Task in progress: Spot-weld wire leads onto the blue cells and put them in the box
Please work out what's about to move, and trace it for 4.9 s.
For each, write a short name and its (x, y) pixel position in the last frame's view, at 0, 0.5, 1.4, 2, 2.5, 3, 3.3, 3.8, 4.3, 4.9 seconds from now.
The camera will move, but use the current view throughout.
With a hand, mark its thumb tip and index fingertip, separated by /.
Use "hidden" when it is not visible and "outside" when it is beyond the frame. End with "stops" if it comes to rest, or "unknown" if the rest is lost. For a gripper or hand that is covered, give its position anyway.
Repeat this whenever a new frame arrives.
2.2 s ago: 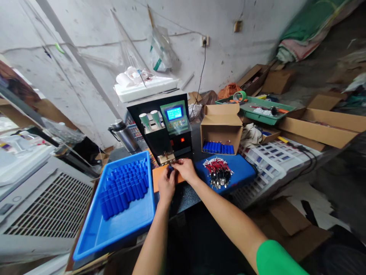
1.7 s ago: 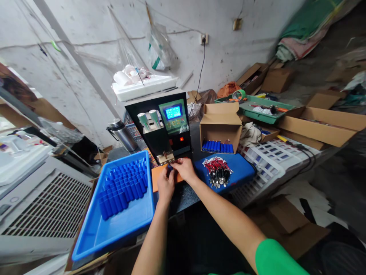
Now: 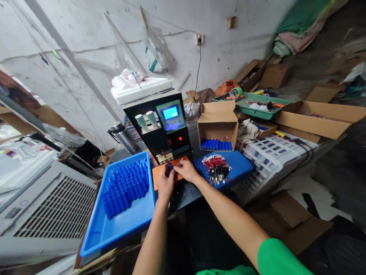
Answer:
left hand: (172, 168)/(170, 163) (174, 180)/(175, 181) (176, 176)/(177, 165) (171, 168)/(171, 166) (174, 167)/(169, 163) (175, 168)/(174, 168) stops

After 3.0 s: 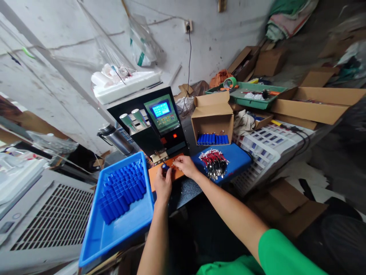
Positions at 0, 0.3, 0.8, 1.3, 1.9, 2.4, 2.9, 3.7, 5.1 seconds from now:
blue battery cell: (165, 170) (165, 169) (165, 168) (166, 169) (166, 169) (166, 171) (166, 170) (216, 134) hidden

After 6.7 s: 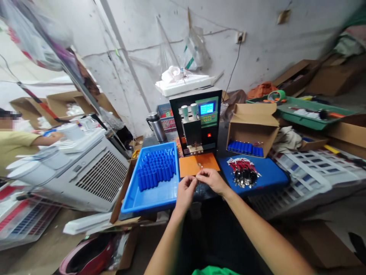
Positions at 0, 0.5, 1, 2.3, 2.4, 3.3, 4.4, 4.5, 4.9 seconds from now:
blue battery cell: hidden hidden (169, 168) (195, 158) (195, 158) (195, 159) (197, 156) stops
wire lead with metal tabs: (196, 176) (201, 179) (209, 171) hidden hidden hidden (201, 159) (202, 160) (205, 160)
left hand: (198, 178)/(197, 184) (166, 178)/(166, 167) (175, 168)/(171, 164) (199, 158)/(198, 155) (199, 158)/(198, 155) (199, 158)/(198, 156) (199, 159)/(197, 155) (197, 161)/(196, 158) (202, 167)/(203, 169)
right hand: (196, 176)/(197, 179) (200, 177)/(202, 179) (208, 168)/(208, 171) (199, 151)/(198, 153) (199, 151)/(198, 153) (198, 151)/(198, 153) (203, 155)/(206, 160) (203, 154)/(206, 159) (205, 153)/(207, 158)

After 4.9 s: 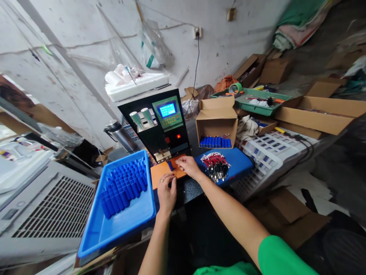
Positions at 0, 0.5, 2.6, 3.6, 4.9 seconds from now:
left hand: (174, 177)/(176, 178) (172, 174)/(173, 175) (172, 166)/(172, 163) (172, 166)/(171, 164) (176, 165)/(173, 162)
right hand: (175, 161)/(178, 165) (173, 170)/(175, 171) (168, 160)/(170, 164) (170, 160)/(170, 163) (220, 138)/(218, 136)

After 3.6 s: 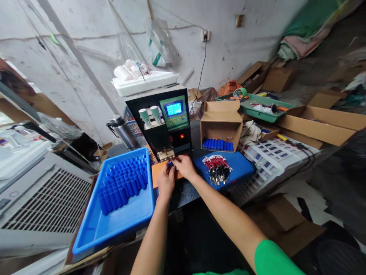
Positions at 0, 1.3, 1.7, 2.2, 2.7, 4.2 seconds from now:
left hand: (174, 166)/(173, 163) (178, 165)/(175, 161) (178, 166)/(176, 162) (179, 169)/(178, 164) (178, 170)/(178, 165) (176, 188)/(178, 185)
right hand: (172, 159)/(172, 162) (223, 141)/(220, 138) (225, 143)/(221, 139) (221, 146)/(219, 141) (202, 159)/(203, 159) (179, 172)/(180, 174)

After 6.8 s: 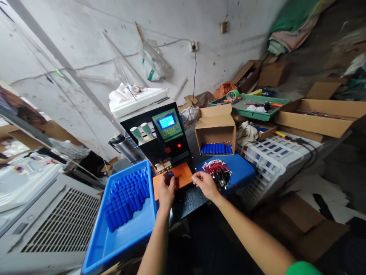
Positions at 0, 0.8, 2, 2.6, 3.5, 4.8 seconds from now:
wire lead with metal tabs: (193, 180) hidden hidden (174, 172) (178, 178) (181, 177)
left hand: (174, 176)/(172, 174) (173, 177)/(170, 173) (173, 178)/(170, 173) (174, 177)/(171, 172) (173, 187)/(174, 184) (179, 183)/(176, 173)
right hand: (191, 176)/(192, 179) (171, 171)/(171, 173) (170, 171)/(171, 173) (174, 171)/(174, 173) (176, 171)/(181, 176) (179, 170)/(182, 174)

